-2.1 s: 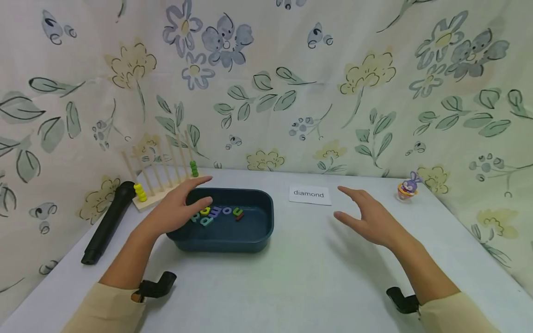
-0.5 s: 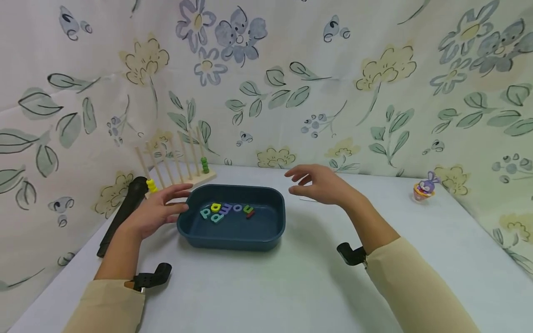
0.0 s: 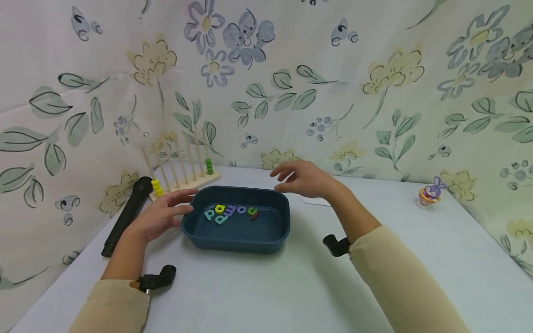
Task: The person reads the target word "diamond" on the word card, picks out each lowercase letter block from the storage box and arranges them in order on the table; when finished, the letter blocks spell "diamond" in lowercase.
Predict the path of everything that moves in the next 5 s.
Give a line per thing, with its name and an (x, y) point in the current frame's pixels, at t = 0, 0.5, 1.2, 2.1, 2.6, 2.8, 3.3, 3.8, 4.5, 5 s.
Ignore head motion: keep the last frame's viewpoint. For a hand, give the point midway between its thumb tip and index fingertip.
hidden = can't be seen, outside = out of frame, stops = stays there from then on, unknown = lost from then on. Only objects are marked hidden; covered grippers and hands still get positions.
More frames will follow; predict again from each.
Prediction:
teal letter d block: (221, 219) (221, 219) (221, 219) (221, 219) (221, 219) (221, 219) (220, 220) (222, 221) (221, 213) (224, 207)
right hand: (272, 183) (252, 184) (236, 192) (221, 207) (218, 217) (218, 218) (219, 222) (222, 223) (222, 214) (223, 209)

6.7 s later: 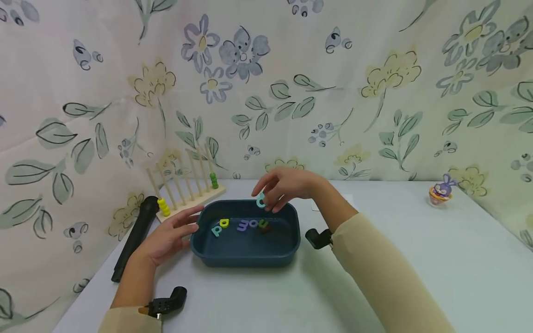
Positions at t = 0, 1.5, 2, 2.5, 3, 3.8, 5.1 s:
teal letter d block: (261, 201) (289, 206) (303, 211) (316, 214) (321, 223) (322, 235) (321, 237)
right hand: (258, 200) (287, 207) (302, 212) (316, 218) (322, 227) (321, 240) (321, 239)

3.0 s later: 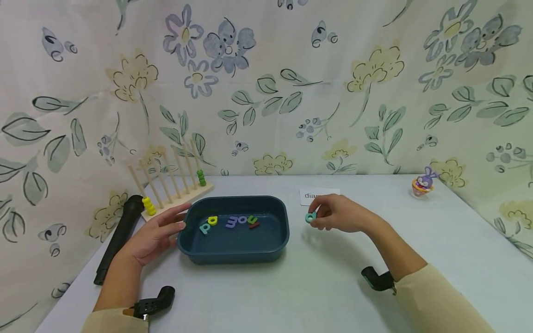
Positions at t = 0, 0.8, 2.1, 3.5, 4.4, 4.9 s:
teal letter d block: (310, 217) (310, 229) (309, 231) (310, 233) hidden hidden
right hand: (311, 221) (310, 234) (309, 233) (282, 201) (250, 196) (244, 204)

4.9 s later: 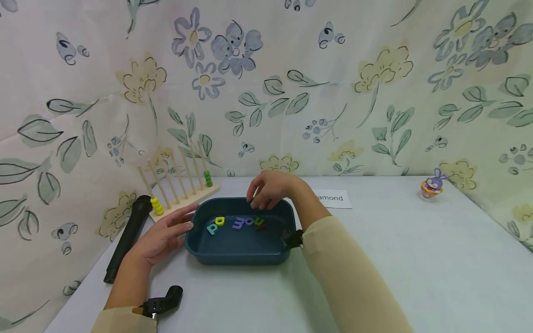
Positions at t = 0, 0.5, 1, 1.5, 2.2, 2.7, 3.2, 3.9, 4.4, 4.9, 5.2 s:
red letter i block: (261, 227) (261, 227) (261, 227) (252, 234) hidden hidden hidden hidden (246, 238) (240, 232) (242, 227)
right hand: (251, 205) (255, 218) (262, 226) (248, 229) (250, 234) (250, 236) (246, 235) (248, 235) (247, 236) (243, 232) (245, 227)

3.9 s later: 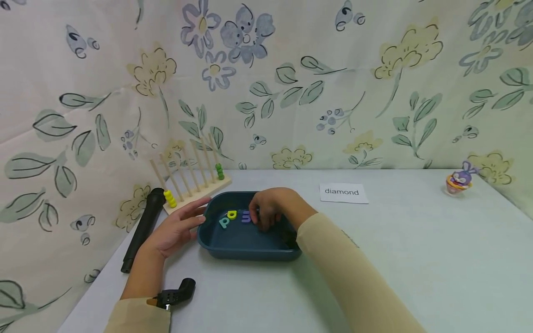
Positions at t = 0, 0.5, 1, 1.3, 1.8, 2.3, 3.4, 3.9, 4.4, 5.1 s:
red letter i block: hidden (257, 232) (252, 226) (254, 221) (260, 217) (266, 210) (284, 198) (293, 194) (309, 192) (333, 199)
right hand: (259, 229) (259, 231) (254, 227) (257, 221) (259, 216) (264, 206) (277, 195) (289, 195) (307, 194) (332, 202)

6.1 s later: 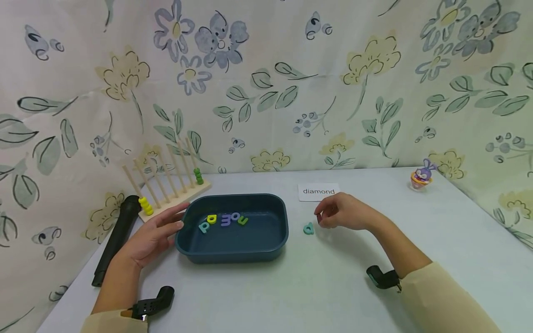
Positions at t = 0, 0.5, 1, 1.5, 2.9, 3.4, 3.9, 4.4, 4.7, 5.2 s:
right hand: (318, 222) (317, 229) (317, 230) (317, 231) (266, 189) (238, 188) (219, 201) (216, 212) (212, 217) (213, 220)

